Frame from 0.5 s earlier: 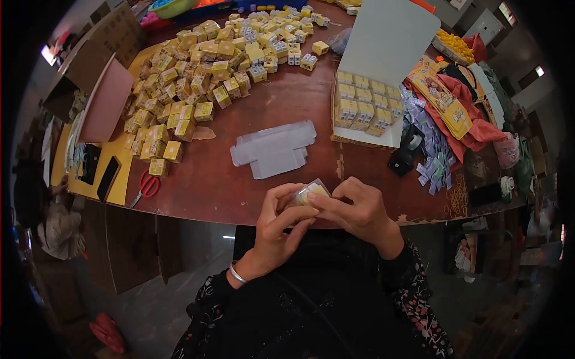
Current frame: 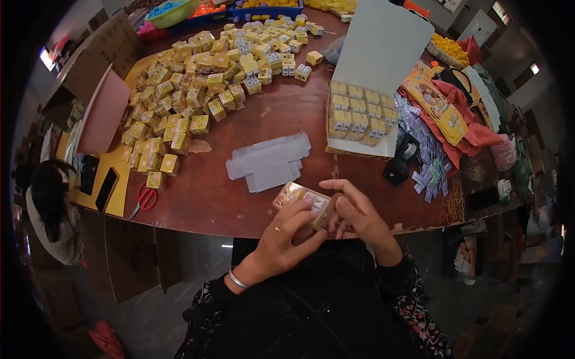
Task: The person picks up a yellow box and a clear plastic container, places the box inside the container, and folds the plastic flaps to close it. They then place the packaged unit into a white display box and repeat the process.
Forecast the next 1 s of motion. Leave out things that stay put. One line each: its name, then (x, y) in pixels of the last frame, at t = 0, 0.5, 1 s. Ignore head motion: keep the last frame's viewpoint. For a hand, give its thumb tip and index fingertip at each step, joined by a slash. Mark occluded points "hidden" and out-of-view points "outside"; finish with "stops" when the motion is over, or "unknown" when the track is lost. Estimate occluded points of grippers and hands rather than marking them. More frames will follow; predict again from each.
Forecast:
yellow box in clear plastic container: (303, 204) (403, 128) (390, 130)
left hand: (314, 235)/(324, 233) (284, 219)/(292, 207) (254, 186)/(248, 167)
right hand: (336, 199)/(322, 188) (411, 142)/(415, 118) (394, 140)/(391, 120)

